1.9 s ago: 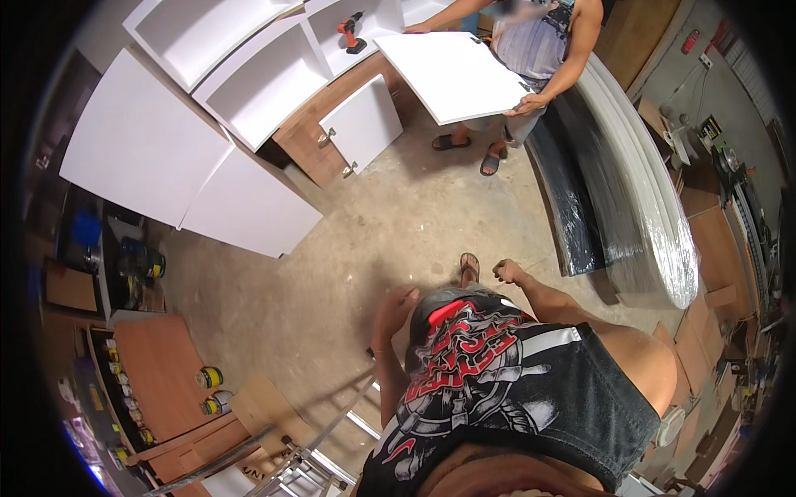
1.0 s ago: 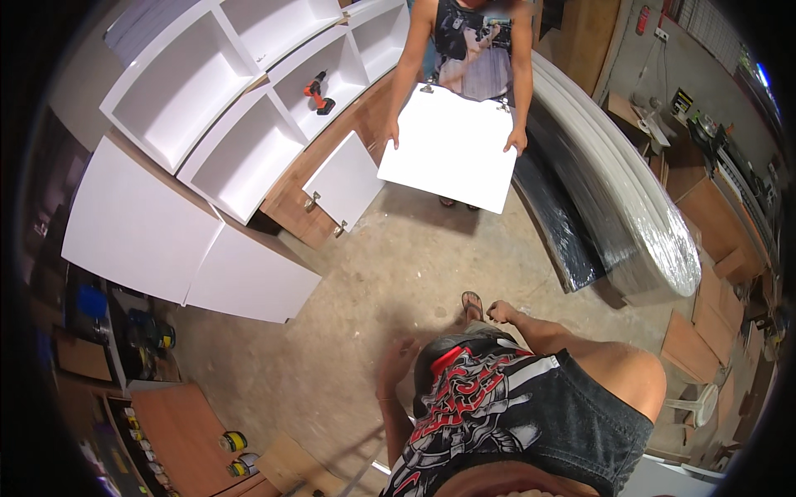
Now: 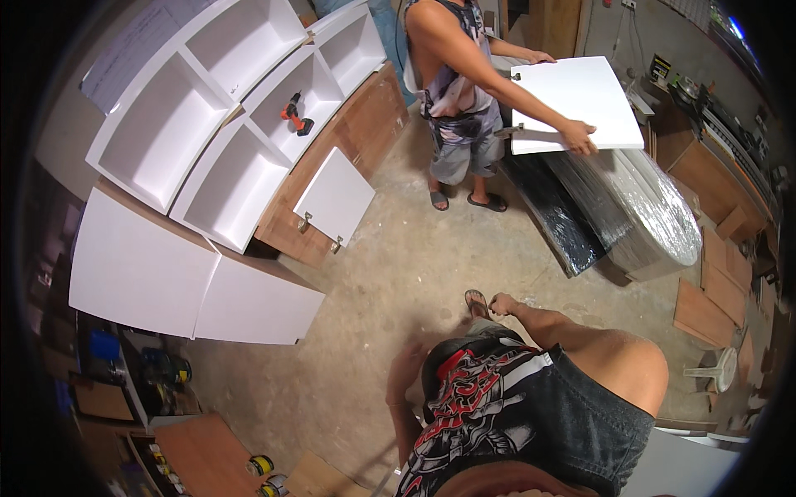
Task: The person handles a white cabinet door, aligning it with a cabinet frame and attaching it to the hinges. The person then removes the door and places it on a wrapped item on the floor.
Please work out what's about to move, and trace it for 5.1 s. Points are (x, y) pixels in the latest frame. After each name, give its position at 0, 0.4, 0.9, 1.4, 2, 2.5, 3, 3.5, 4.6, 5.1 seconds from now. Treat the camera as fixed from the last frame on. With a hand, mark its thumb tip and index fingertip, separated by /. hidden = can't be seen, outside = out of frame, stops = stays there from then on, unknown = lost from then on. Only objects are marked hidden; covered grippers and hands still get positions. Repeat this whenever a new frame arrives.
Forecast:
left hand: (425, 350)/(419, 343) (416, 355)/(411, 348) (417, 354)/(414, 349) (422, 348)/(419, 345) (425, 307)/(424, 305) (471, 285)/(471, 280) (478, 317)/(481, 313) (504, 337)/(507, 330) (552, 405)/(554, 396) (589, 387)/(589, 381)
right hand: (490, 308)/(492, 311) (482, 310)/(484, 313) (486, 308)/(488, 308) (487, 317)/(490, 320) (481, 279)/(483, 281) (545, 361)/(543, 363) (460, 399)/(455, 401) (485, 406)/(480, 407) (492, 425)/(486, 426) (513, 421)/(509, 419)

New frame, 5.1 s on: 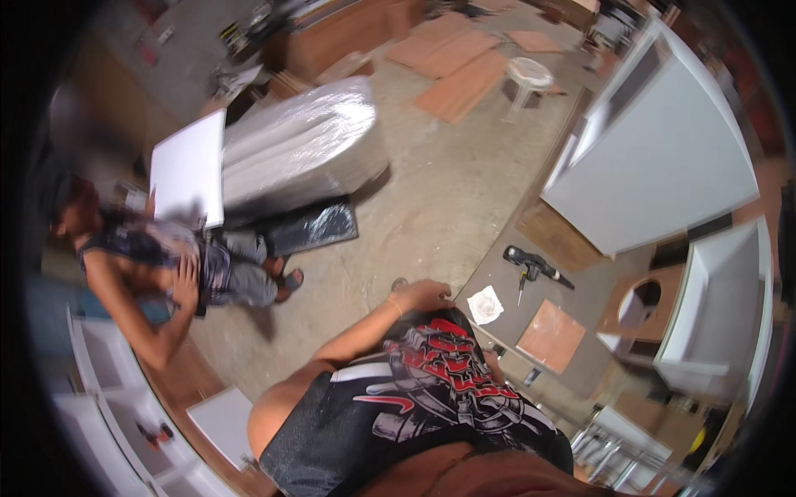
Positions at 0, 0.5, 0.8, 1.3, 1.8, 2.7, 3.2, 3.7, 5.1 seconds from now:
left hand: (452, 305)/(448, 297) (387, 254)/(382, 250) (367, 234)/(368, 233) (235, 166)/(248, 182) (209, 201)/(207, 209) (225, 243)/(242, 246) (236, 173)/(231, 185) (281, 128)/(283, 144) (328, 132)/(309, 144)
right hand: (478, 349)/(476, 352) (473, 259)/(470, 261) (467, 254)/(464, 258) (444, 152)/(449, 159) (515, 62)/(512, 67) (409, 70)/(416, 69) (543, 102)/(544, 115) (539, 97)/(539, 106) (488, 123)/(490, 126)

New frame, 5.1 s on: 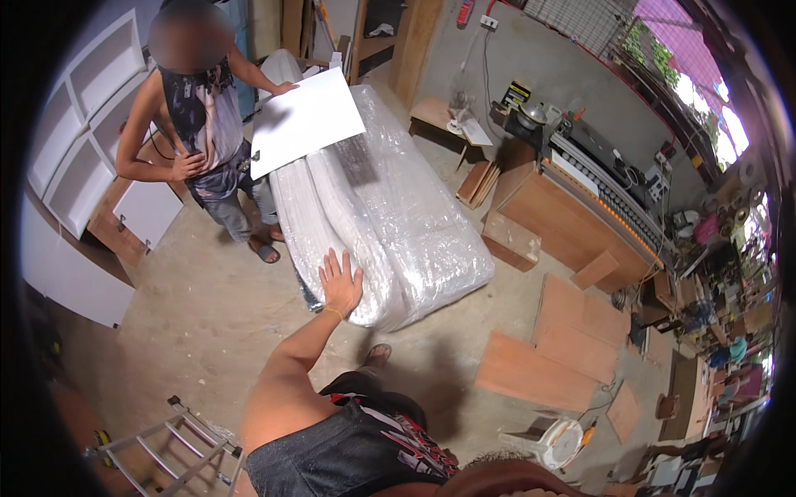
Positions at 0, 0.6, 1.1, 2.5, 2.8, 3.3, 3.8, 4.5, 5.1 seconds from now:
left hand: (362, 272)/(346, 254) (360, 233)/(336, 225) (362, 227)/(332, 226) (327, 331)/(307, 314) unknown
right hand: (454, 436)/(450, 438) (482, 361)/(480, 363) (489, 315)/(488, 319) (358, 251)/(372, 220) (367, 250)/(383, 221) (350, 252)/(365, 223) (361, 247)/(377, 220) (359, 208)/(373, 207) (346, 140)/(351, 148)

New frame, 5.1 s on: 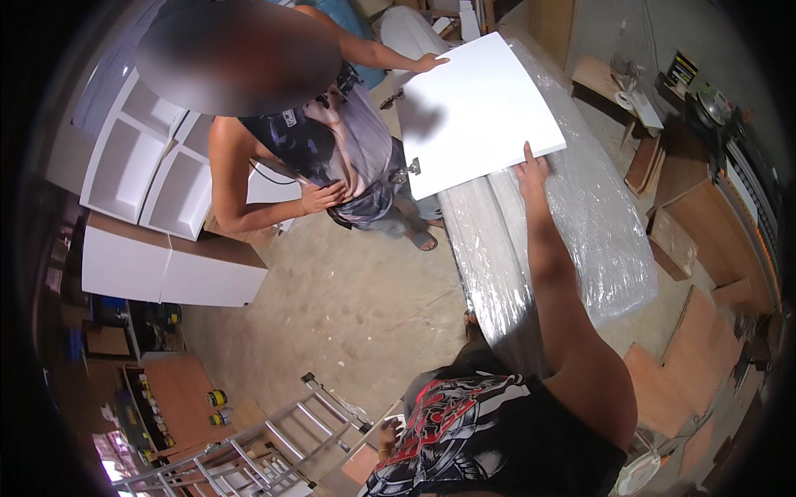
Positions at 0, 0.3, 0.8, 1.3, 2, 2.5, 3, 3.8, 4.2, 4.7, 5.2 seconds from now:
left hand: (396, 416)/(397, 415) (389, 394)/(391, 389) (374, 372)/(377, 369) (420, 274)/(419, 269) (423, 259)/(431, 263) (470, 277)/(451, 252) (478, 280)/(459, 252) (384, 333)/(381, 336) (378, 317)/(376, 321) (453, 253)/(455, 255) (428, 153)/(429, 161)
right hand: (526, 145)/(528, 149) (524, 143)/(532, 140) (545, 149)/(546, 147) (613, 233)/(604, 239) (605, 263)/(600, 263) (611, 257)/(606, 259) (614, 255)/(618, 262) (603, 256)/(616, 258) (598, 267)/(618, 276) (592, 257)/(608, 277) (582, 259)/(602, 278)

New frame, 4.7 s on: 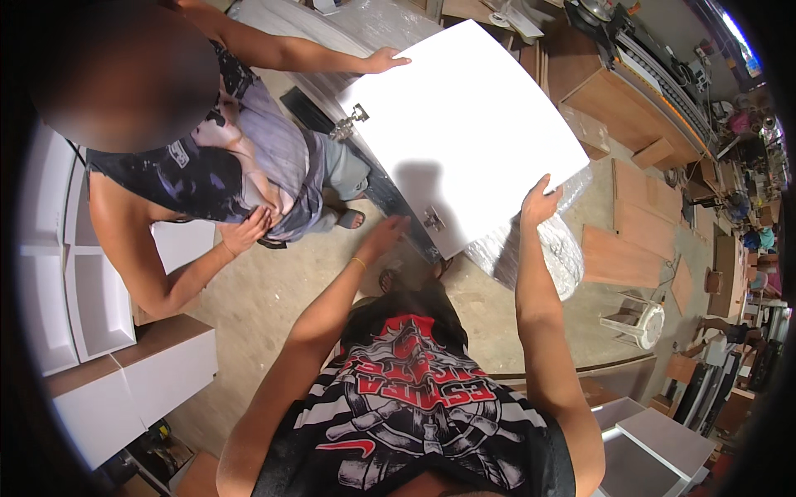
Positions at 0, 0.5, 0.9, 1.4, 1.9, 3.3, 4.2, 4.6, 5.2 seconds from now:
left hand: (408, 220)/(408, 220) (337, 128)/(341, 137) (342, 125)/(320, 133) (358, 127)/(338, 116) (366, 236)/(353, 219) (435, 196)/(427, 202) (431, 168)/(427, 186) (452, 185)/(435, 203) (430, 199)/(432, 188)
right hand: (546, 172)/(563, 184) (540, 176)/(560, 186) (538, 179)/(557, 189) (537, 180)/(560, 189) (537, 171)/(560, 184) (543, 163)/(562, 177) (548, 148)/(563, 163) stops

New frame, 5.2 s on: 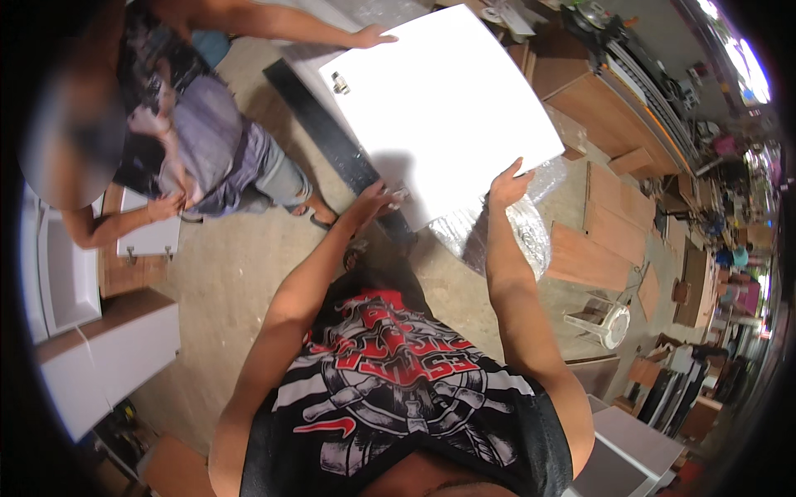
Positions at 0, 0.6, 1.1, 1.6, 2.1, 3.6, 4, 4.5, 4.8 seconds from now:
white cabinet door with metal hinges: (440, 109) (440, 109) (440, 109) (440, 109) (440, 109) (440, 109) (440, 109) (439, 160) (402, 255)
left hand: (397, 198)/(400, 186) (371, 211)/(378, 198) (375, 216)/(381, 204) (340, 73)/(333, 104) (332, 77)/(322, 92) (381, 197)/(385, 204) (381, 185)/(387, 194) (375, 269)/(381, 255) (347, 371)/(346, 351)
right hand: (521, 159)/(534, 170) (519, 161)/(529, 173) (520, 161)/(530, 170) (520, 163)/(532, 173) (516, 162)/(528, 174) (553, 134)/(533, 127) (560, 141)/(554, 125) (585, 196)/(588, 172) (568, 268)/(569, 247)

